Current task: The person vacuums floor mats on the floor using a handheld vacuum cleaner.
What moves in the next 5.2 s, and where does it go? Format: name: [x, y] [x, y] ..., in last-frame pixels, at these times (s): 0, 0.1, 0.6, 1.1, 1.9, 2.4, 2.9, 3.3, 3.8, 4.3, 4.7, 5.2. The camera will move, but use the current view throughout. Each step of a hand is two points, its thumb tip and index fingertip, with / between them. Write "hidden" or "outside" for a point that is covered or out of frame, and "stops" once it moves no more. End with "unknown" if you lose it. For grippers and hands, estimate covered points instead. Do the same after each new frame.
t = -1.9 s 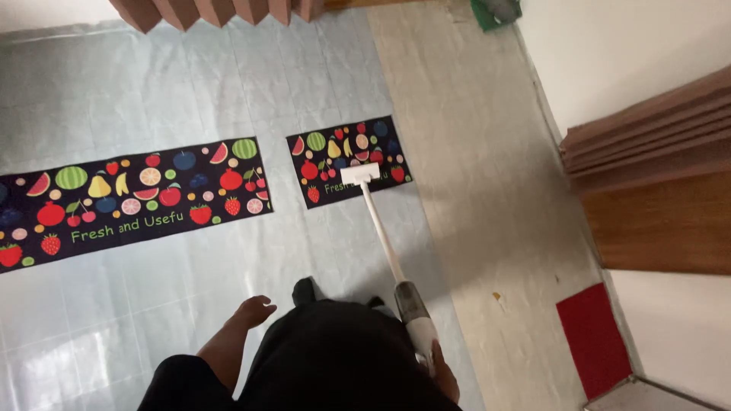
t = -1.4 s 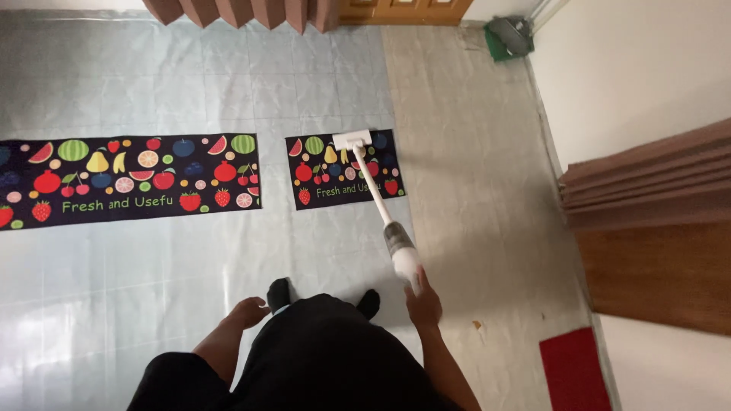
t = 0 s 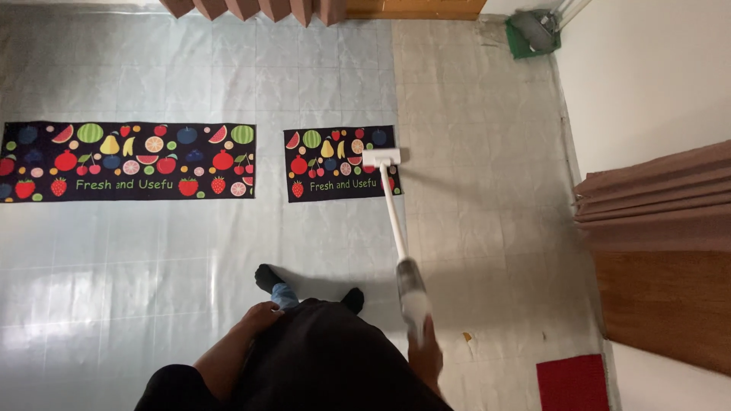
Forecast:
white stick vacuum cleaner: [405, 263] [407, 242] [386, 268] [375, 246] [365, 268] [339, 303] [357, 225] [337, 289] [345, 238] [314, 283] [342, 216] [346, 273]
left hand: [287, 310]/[282, 305] [289, 310]/[284, 305] [265, 301]/[261, 292] [229, 275]/[228, 267] [237, 293]/[236, 284] [212, 298]/[212, 289] [184, 310]/[184, 301] [206, 303]/[207, 296] [210, 274]/[211, 264] [167, 273]/[168, 265] [191, 287]/[192, 279] [214, 300]/[214, 292]
right hand: [410, 326]/[430, 311] [411, 301]/[431, 285] [378, 335]/[402, 319] [356, 308]/[382, 301] [344, 329]/[373, 318] [309, 371]/[338, 358] [331, 277]/[361, 265] [308, 359]/[343, 337] [315, 294]/[349, 282] [283, 350]/[315, 340] [323, 273]/[352, 260] [330, 338]/[353, 325]

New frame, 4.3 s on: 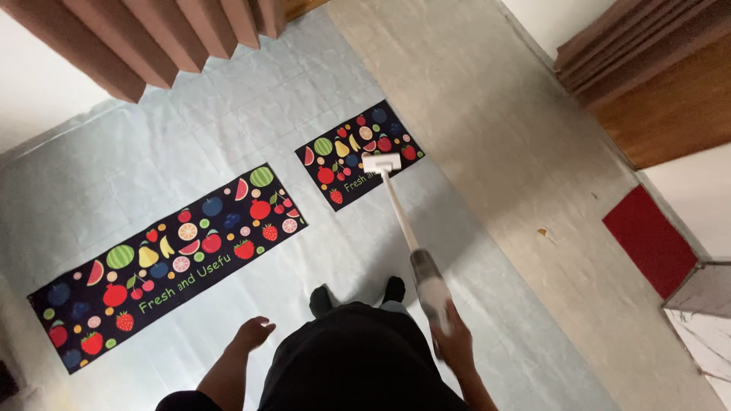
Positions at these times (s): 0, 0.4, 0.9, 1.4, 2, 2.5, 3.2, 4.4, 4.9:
white stick vacuum cleaner: [418, 253] [406, 185] [437, 230] [419, 206] [411, 196] [423, 275] [414, 255] [403, 227] [393, 252]
left hand: [280, 321]/[272, 317] [311, 319]/[303, 314] [339, 318]/[329, 313] [343, 324]/[329, 318] [324, 328]/[315, 322] [300, 354]/[292, 348] [316, 360]/[311, 358] [320, 362]/[312, 356] [298, 371]/[292, 365]
right hand: [432, 318]/[448, 296] [420, 241]/[435, 218] [459, 288]/[469, 267] [441, 265]/[450, 241] [432, 253]/[444, 228] [443, 341]/[452, 317] [434, 310]/[439, 287] [421, 285]/[432, 253] [413, 314]/[424, 283]

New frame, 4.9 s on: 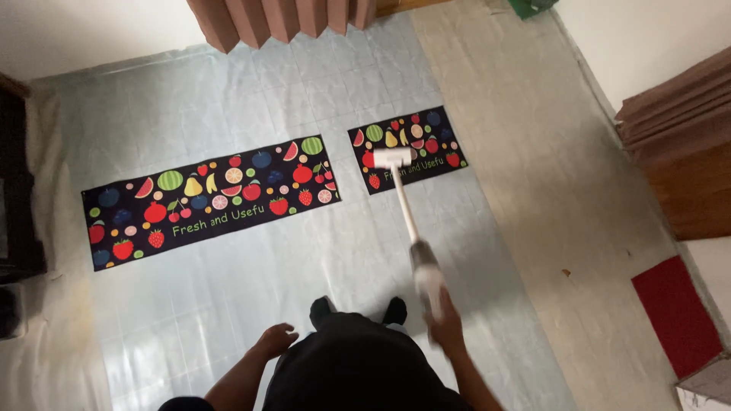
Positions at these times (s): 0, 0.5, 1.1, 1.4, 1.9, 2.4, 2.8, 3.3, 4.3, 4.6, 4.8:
white stick vacuum cleaner: [418, 244] [421, 204] [422, 263] [408, 207] [420, 282] [397, 251] [403, 261] [421, 244] [438, 277] [431, 227] [424, 200]
left hand: [300, 333]/[294, 328] [299, 334]/[292, 330] [317, 323]/[309, 319] [317, 322]/[309, 318] [295, 323]/[290, 320] [277, 319]/[272, 312] [280, 315]/[275, 310] [304, 315]/[298, 312] [326, 305]/[318, 301] [316, 304]/[311, 299] [312, 294]/[305, 289]
right hand: [424, 308]/[441, 281] [428, 264]/[446, 241] [444, 331]/[457, 304] [429, 269]/[437, 241] [435, 358]/[450, 327] [403, 323]/[420, 299] [408, 330]/[424, 312] [433, 307]/[446, 287] [450, 337]/[464, 317] [441, 289]/[455, 270] [434, 257]/[448, 240]

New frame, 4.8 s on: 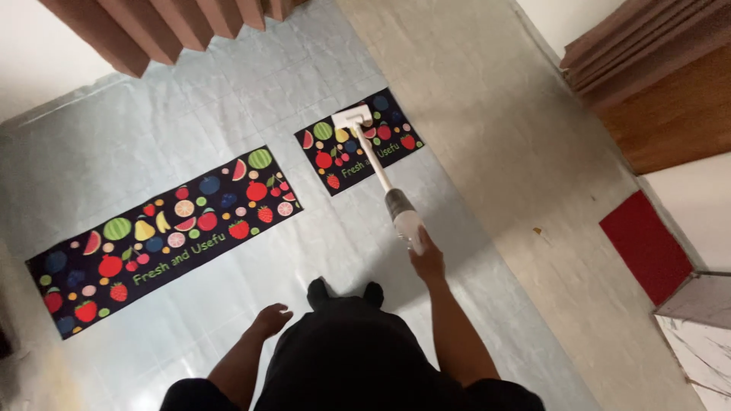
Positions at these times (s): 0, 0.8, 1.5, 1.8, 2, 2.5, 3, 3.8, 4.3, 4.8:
white stick vacuum cleaner: [392, 193] [412, 197] [442, 210] [430, 174] [447, 208] [441, 175] [479, 202] [475, 195] [467, 144] [520, 182]
left hand: [298, 311]/[291, 305] [307, 296]/[298, 293] [350, 283]/[341, 281] [354, 278]/[345, 274] [350, 282]/[340, 278] [335, 289]/[324, 287] [390, 281]/[380, 279] [391, 277]/[380, 274] [386, 274]/[374, 272] [437, 289]/[431, 294]
right hand: [412, 248]/[423, 228] [437, 257]/[446, 235] [472, 267]/[479, 247] [455, 230]/[463, 209] [476, 264]/[483, 244] [468, 224]/[475, 205] [518, 250]/[521, 229] [512, 242]/[516, 223] [503, 187]/[507, 165] [574, 215]/[568, 191]

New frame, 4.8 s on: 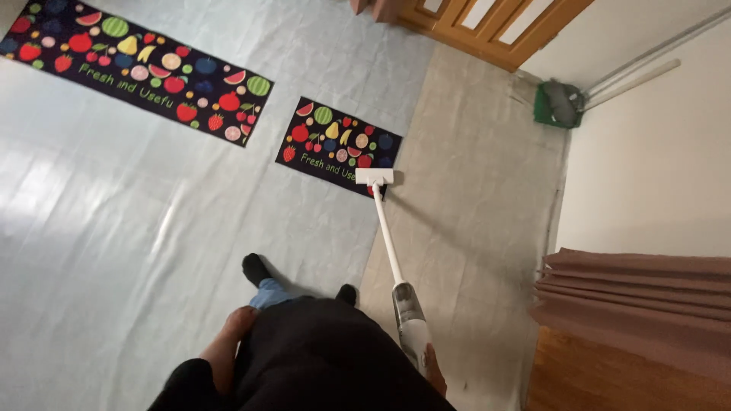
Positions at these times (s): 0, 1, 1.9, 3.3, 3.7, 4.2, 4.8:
white stick vacuum cleaner: [401, 288] [420, 289] [388, 278] [367, 207] [382, 247] [352, 207] [336, 213]
left hand: [265, 305]/[260, 306] [291, 308]/[286, 302] [259, 312]/[252, 305] [294, 311]/[289, 305] [266, 310]/[261, 305] [233, 310]/[228, 303] [220, 291]/[217, 284]
right hand: [411, 356]/[426, 332] [426, 329]/[444, 305] [388, 311]/[406, 285] [376, 270]/[391, 240] [394, 317]/[414, 286] [353, 269]/[376, 244] [340, 279]/[362, 254]

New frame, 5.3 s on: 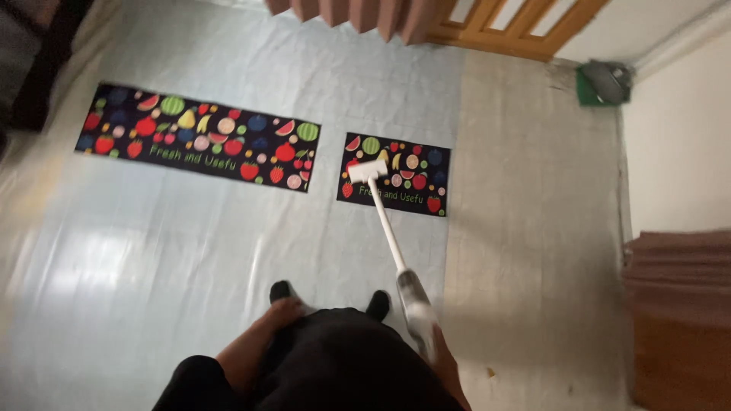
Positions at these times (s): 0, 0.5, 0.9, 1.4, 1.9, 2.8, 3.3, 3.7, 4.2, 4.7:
white stick vacuum cleaner: [404, 274] [371, 234] [357, 280] [354, 237] [346, 305] [333, 307] [357, 268] [374, 278] [398, 222] [390, 297]
left hand: [311, 306]/[306, 299] [247, 256]/[245, 249] [227, 297]/[225, 289] [233, 272]/[232, 265] [236, 296]/[236, 289] [231, 291]/[232, 283] [243, 288]/[243, 280] [247, 292]/[248, 287] [295, 277]/[293, 270] [275, 280]/[271, 273]
right hand: [418, 345]/[433, 316] [358, 294]/[384, 279] [344, 349]/[371, 335] [345, 295]/[371, 283] [335, 382]/[363, 367] [318, 392]/[346, 374] [352, 346]/[379, 334] [364, 346]/[386, 339] [394, 283]/[415, 270] [382, 365]/[405, 353]

